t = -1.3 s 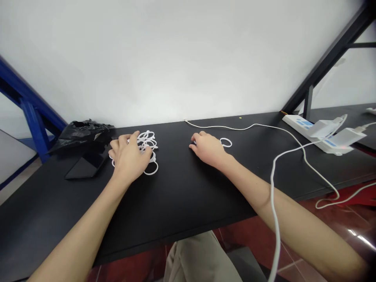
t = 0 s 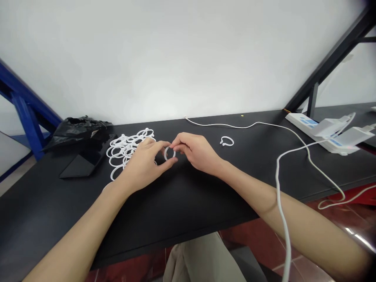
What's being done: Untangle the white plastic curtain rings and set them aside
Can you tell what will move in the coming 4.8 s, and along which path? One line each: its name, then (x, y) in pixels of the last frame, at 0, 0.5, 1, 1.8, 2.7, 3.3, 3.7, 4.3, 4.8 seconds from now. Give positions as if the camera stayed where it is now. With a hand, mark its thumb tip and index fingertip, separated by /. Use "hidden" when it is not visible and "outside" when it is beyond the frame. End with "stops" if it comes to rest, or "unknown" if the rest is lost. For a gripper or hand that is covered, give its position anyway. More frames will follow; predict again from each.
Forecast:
white plastic curtain ring: (227, 142) hidden hidden (185, 148) (167, 152) (172, 153) (170, 152) stops
left hand: (175, 159)/(173, 150) (149, 141)/(147, 142) (153, 144)/(150, 145) (166, 153)/(167, 152) (173, 159)/(173, 146) (146, 136)/(142, 128) (112, 143)/(89, 141) (112, 144)/(85, 142) (104, 158)/(75, 149)
right hand: (177, 146)/(173, 151) (203, 132)/(211, 130) (201, 135)/(209, 133) (182, 153)/(184, 146) (178, 148)/(168, 145) (175, 146)/(178, 150) stops

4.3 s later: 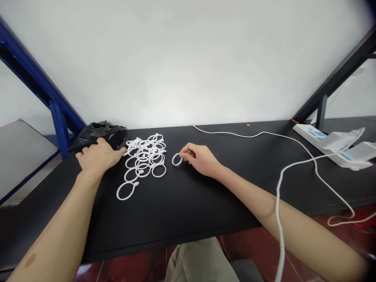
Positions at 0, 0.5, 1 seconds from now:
left hand: (126, 147)/(103, 144) (119, 160)/(95, 150) (117, 162)/(102, 160)

